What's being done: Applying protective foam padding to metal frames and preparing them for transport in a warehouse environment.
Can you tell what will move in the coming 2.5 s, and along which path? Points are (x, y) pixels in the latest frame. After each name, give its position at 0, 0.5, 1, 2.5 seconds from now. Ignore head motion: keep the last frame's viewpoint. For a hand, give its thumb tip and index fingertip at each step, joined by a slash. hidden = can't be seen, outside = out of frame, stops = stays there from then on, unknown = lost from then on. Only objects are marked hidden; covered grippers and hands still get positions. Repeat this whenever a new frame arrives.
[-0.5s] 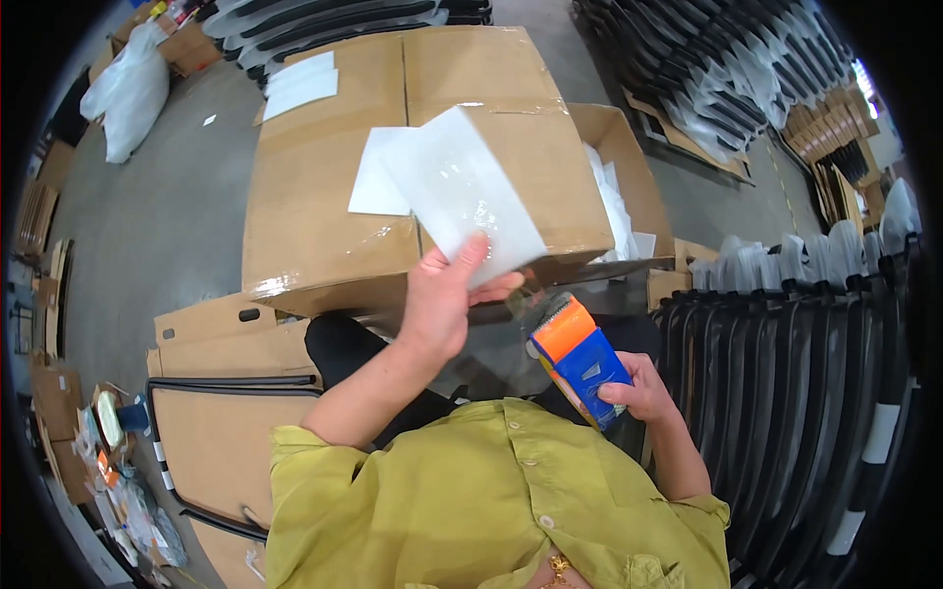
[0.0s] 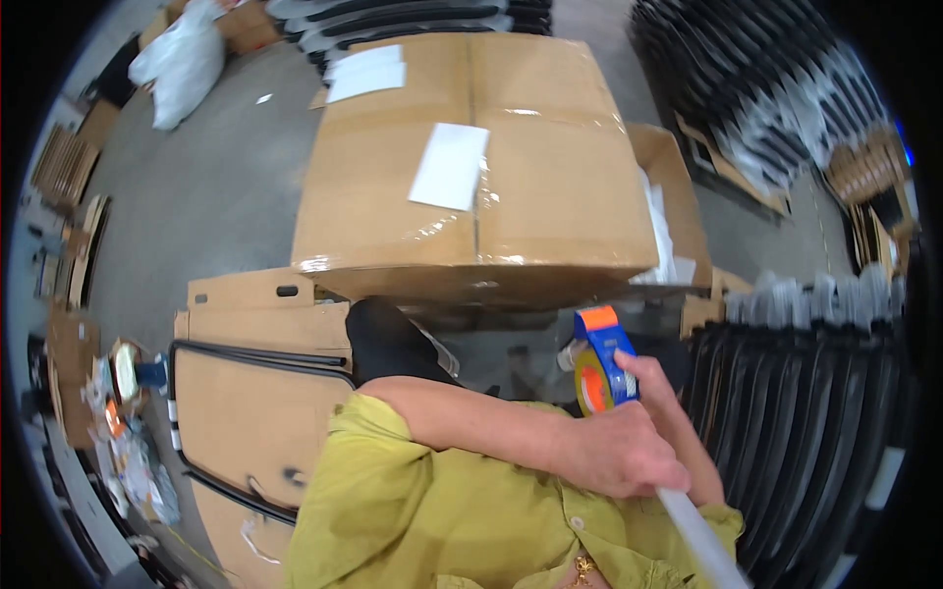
blue and orange tape dispenser: (601, 361) (620, 378) (608, 374) (629, 387)
white foam sheet: (698, 536) (349, 112) (356, 112) (392, 113)
white foam sheet: (449, 166) (449, 166) (449, 166) (583, 234)
left hand: (638, 414)/(645, 415) (329, 141)/(327, 119) (356, 130)/(344, 117) (592, 270)/(574, 233)
right hand: (620, 374)/(608, 364) (631, 384)/(622, 389) (618, 386)/(612, 394) (632, 420)/(625, 401)

